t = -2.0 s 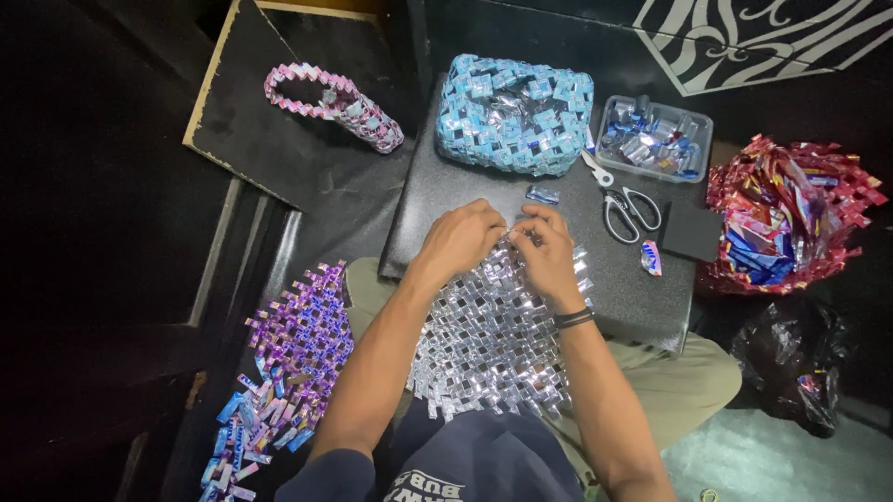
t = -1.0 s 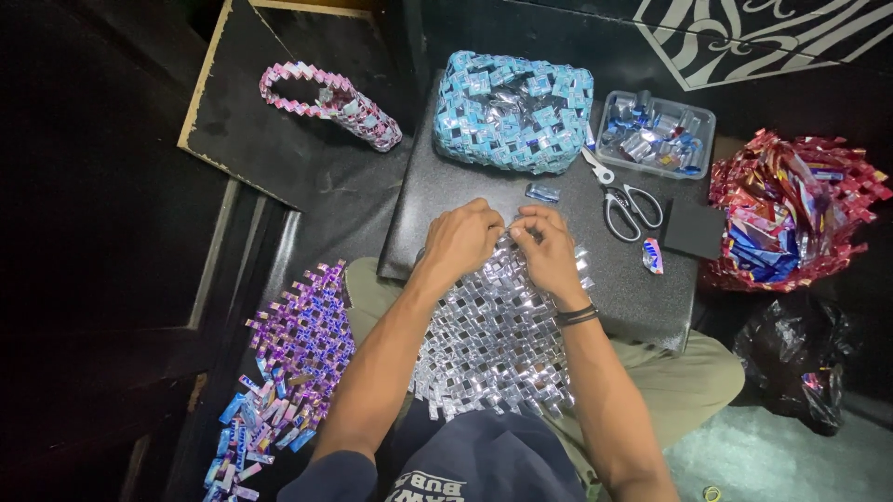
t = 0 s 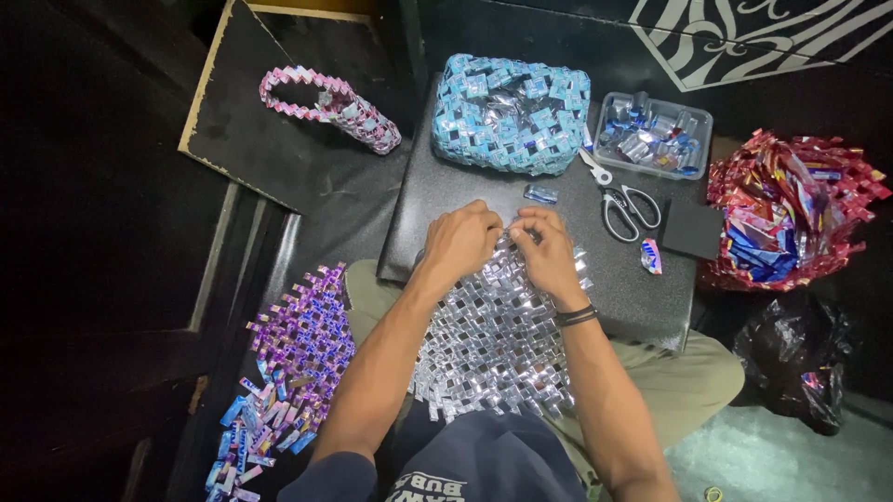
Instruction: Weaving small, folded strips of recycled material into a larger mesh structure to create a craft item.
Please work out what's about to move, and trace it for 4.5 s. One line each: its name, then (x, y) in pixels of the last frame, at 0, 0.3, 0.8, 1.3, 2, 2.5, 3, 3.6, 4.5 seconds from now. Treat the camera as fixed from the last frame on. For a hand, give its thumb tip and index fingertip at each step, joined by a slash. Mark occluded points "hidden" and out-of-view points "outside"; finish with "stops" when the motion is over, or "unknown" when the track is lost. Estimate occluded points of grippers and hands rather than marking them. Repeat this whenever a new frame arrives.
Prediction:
left hand: (491, 227)/(494, 232) (492, 225)/(494, 234) (491, 229)/(492, 238) (490, 226)/(494, 229) (489, 225)/(495, 226) (489, 226)/(493, 228) (492, 224)/(495, 206) (491, 225)/(495, 208) (487, 222)/(489, 223)

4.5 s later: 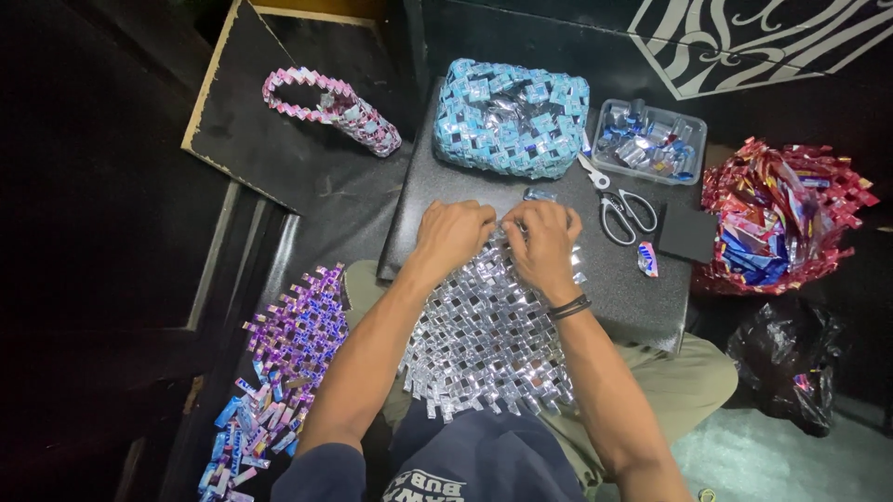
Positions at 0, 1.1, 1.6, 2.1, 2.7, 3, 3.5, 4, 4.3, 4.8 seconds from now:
silver woven mesh: (488, 328) (486, 321) (491, 317) (490, 319) (494, 317) (494, 316) (497, 317) stops
right hand: (505, 221)/(506, 222) (511, 216)/(513, 221) (497, 232)/(519, 215) (508, 226)/(510, 224) (509, 218)/(516, 214) (507, 231)/(515, 215) (510, 231)/(523, 228) (519, 240)/(518, 232) (536, 237)/(533, 230) (527, 233)/(531, 225)

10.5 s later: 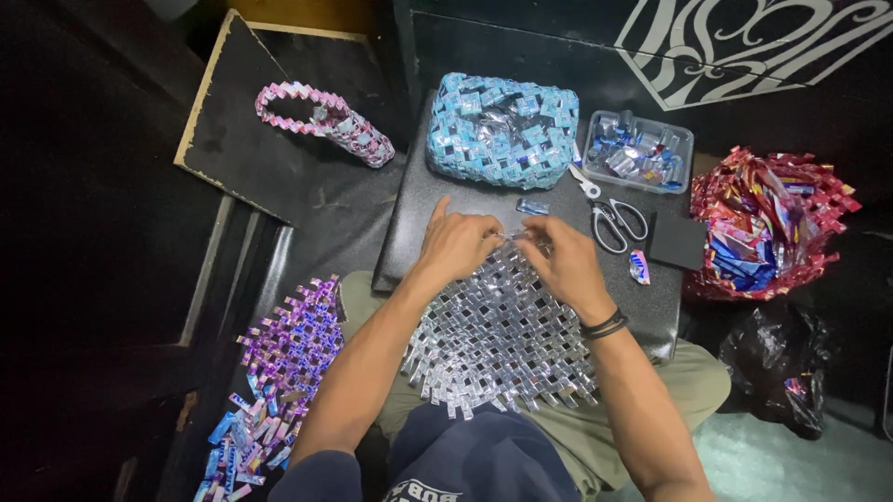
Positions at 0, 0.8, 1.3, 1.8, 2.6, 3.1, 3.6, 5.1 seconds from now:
folded silver wrapper strip: hidden hidden hidden hidden hidden (496, 129) (513, 118) (510, 236)
left hand: (492, 240)/(496, 235) (483, 240)/(487, 234) (487, 244)/(491, 236) (438, 225)/(434, 210) (433, 227)/(431, 224) (431, 224)/(429, 223) (430, 228)/(429, 225) (500, 252)/(503, 224)
right hand: (518, 245)/(524, 230) (533, 224)/(540, 215) (522, 235)/(525, 232) (790, 372)/(787, 389) (632, 132)/(614, 134) (522, 131)/(522, 141) (528, 121)/(526, 98) (547, 240)/(547, 224)

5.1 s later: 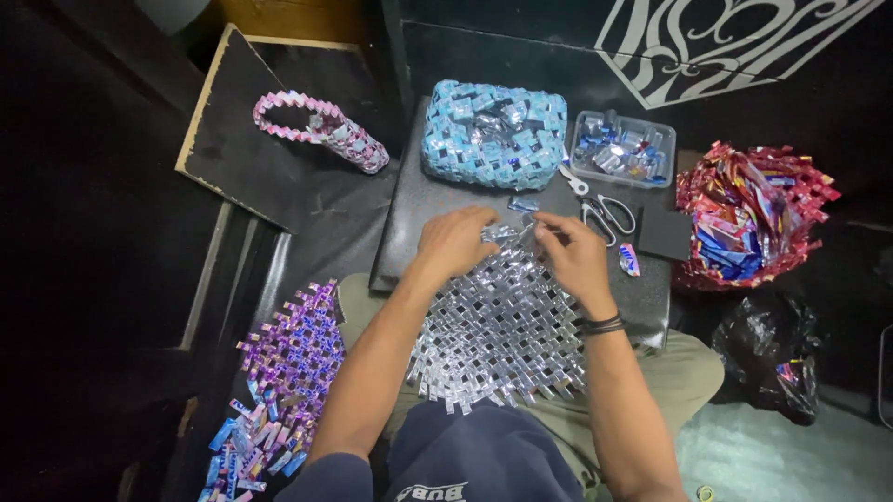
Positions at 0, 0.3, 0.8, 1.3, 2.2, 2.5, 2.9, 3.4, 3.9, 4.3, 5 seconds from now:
folded silver wrapper strip: (500, 231) (509, 228) (504, 228) (486, 238) (467, 235) stops
left hand: (491, 248)/(492, 220) (494, 241)/(496, 229) (493, 242)/(498, 223) (476, 242)/(479, 233) (475, 239)/(474, 235) (470, 240)/(470, 240) (464, 240)/(463, 240) (459, 237)/(463, 236) (462, 233)/(465, 231) (463, 234)/(465, 231) (459, 246)/(461, 234)
right hand: (535, 234)/(534, 218) (531, 236)/(528, 223) (514, 241)/(513, 225) (501, 242)/(502, 233) (481, 238)/(485, 237) (476, 235)/(481, 239) (472, 236)/(474, 238) (481, 240)/(479, 234) (478, 234)/(475, 234) (472, 239)/(474, 235) (472, 243)/(477, 228)

